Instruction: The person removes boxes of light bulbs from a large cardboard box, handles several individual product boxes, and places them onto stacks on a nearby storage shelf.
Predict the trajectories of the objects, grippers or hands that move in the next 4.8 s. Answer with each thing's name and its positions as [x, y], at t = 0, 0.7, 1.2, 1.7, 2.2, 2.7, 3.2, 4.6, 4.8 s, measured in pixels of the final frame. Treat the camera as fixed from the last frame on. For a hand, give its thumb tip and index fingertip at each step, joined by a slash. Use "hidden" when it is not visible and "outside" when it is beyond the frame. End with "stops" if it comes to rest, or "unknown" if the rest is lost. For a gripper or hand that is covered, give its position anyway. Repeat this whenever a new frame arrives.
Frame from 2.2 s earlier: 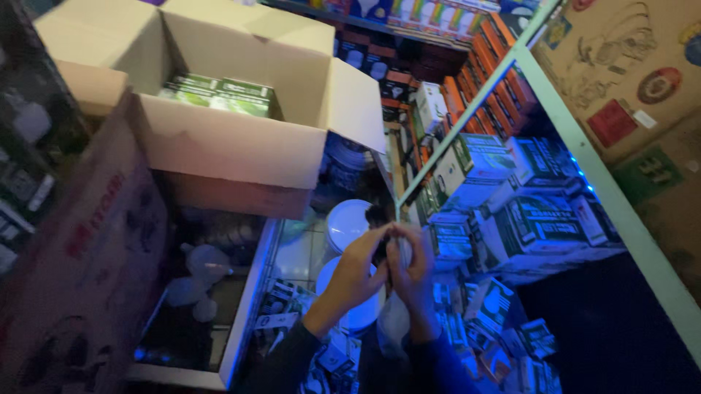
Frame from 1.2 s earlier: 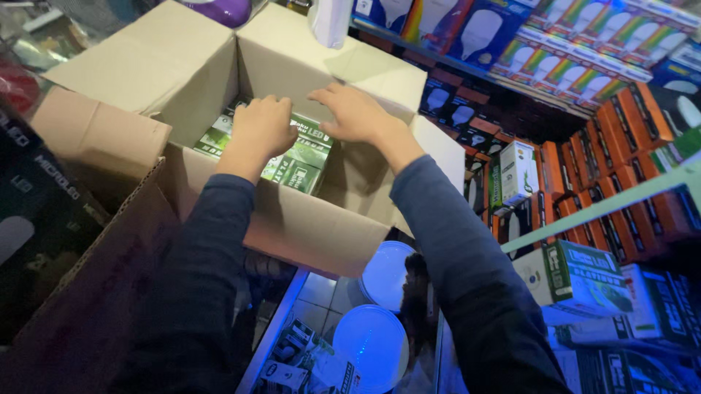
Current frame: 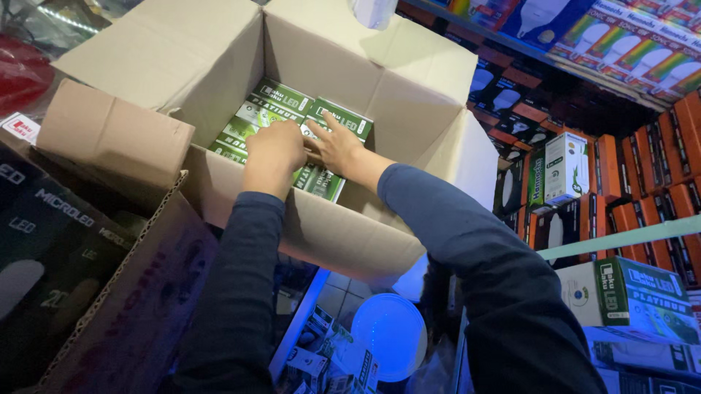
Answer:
green Laku LED Platinum bulb box: [335, 129] [334, 127] [330, 129] [328, 124] [326, 122] [326, 121] [327, 116] [344, 105] [353, 108]
left hand: [292, 152]/[291, 140] [297, 155]/[280, 126] [295, 158]/[282, 128] [313, 170]/[285, 110] [312, 172]/[286, 113] [314, 173]/[286, 111] [316, 174]/[289, 108] [368, 144]/[329, 71] [373, 149]/[334, 75]
right hand: [323, 162]/[301, 151] [326, 146]/[298, 133] [314, 151]/[301, 142] [329, 144]/[309, 136] [329, 146]/[315, 138] [339, 149]/[313, 136] [341, 145]/[306, 130] [372, 115]/[375, 98] [371, 121]/[375, 103]

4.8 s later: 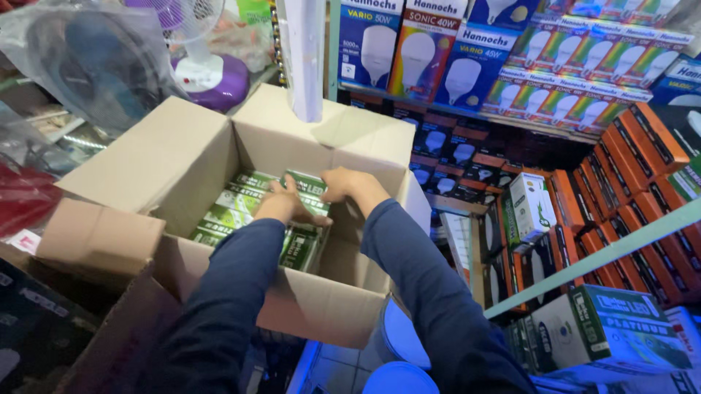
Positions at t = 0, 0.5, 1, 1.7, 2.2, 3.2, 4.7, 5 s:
green Laku LED Platinum bulb box: [307, 195] [305, 197] [302, 195] [299, 186] [293, 182] [281, 176] [294, 175] [265, 150]
left hand: [327, 224]/[283, 174] [329, 219]/[289, 175] [325, 221]/[286, 175] [324, 209]/[281, 165] [319, 201]/[273, 156] [305, 185]/[258, 146] [321, 195]/[275, 125] [285, 168]/[209, 116]
right hand: [324, 201]/[325, 186] [321, 179]/[332, 173] [304, 178]/[326, 184] [302, 142]/[322, 150] [292, 142]/[314, 151] [317, 119]/[317, 125] [336, 114]/[337, 128] [340, 120]/[319, 136]

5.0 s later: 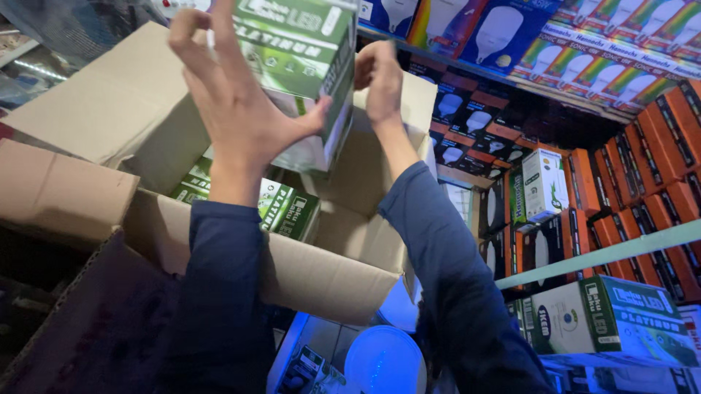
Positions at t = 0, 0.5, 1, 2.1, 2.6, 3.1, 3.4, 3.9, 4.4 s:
green Laku LED Platinum bulb box: [294, 71] [217, 81] [220, 108] [196, 71] hidden hidden outside outside outside
green Laku LED Platinum bulb box: [285, 211] [285, 211] [269, 210] [316, 191] hidden hidden hidden outside outside
left hand: [317, 98]/[224, 14] [256, 118]/[150, 13] [265, 135]/[139, 78] [256, 119]/[90, 74] unknown
right hand: [387, 42]/[359, 62] [307, 183]/[296, 163] [301, 238]/[285, 183] [355, 188]/[346, 86] unknown

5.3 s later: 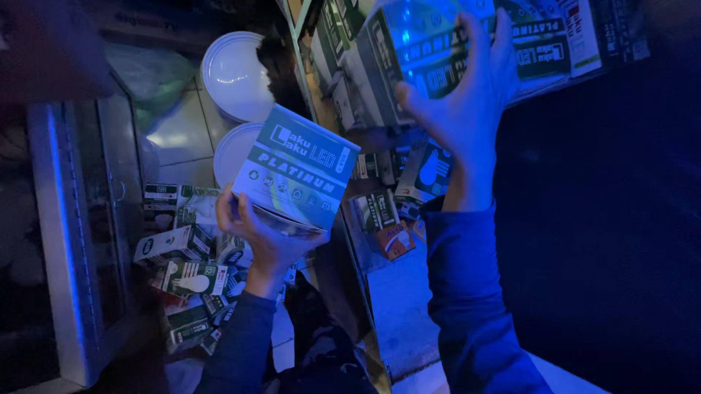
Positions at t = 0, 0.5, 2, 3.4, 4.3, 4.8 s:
green Laku LED Platinum bulb box: [296, 175] [296, 178] [341, 157] [267, 246] [270, 259] [260, 266]
green Laku LED Platinum bulb box: [422, 55] [417, 33] [397, 67] [323, 282] [258, 329] [283, 235]
left hand: [327, 215]/[242, 196] [326, 225]/[246, 194] [351, 210]/[292, 155] [278, 285]/[222, 247] [294, 277]/[230, 250] [280, 261]/[262, 239]
right hand: [403, 92]/[465, 16] [415, 45]/outside [411, 127]/outside [377, 336]/[355, 213] outside/[176, 322] [299, 382]/[264, 220]

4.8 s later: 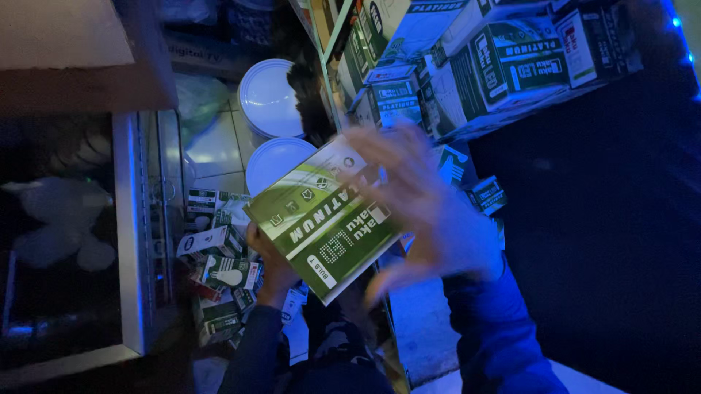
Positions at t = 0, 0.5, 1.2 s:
green Laku LED Platinum bulb box: [323, 219] [313, 209] [293, 188]
small green and white bulb box: [391, 104] [387, 104] [400, 126]
left hand: [320, 243]/[304, 222] [296, 242]/[275, 219] [288, 226]/[240, 210]
right hand: [374, 296]/[347, 164] [370, 125]/[418, 96] [392, 150]/[450, 114]

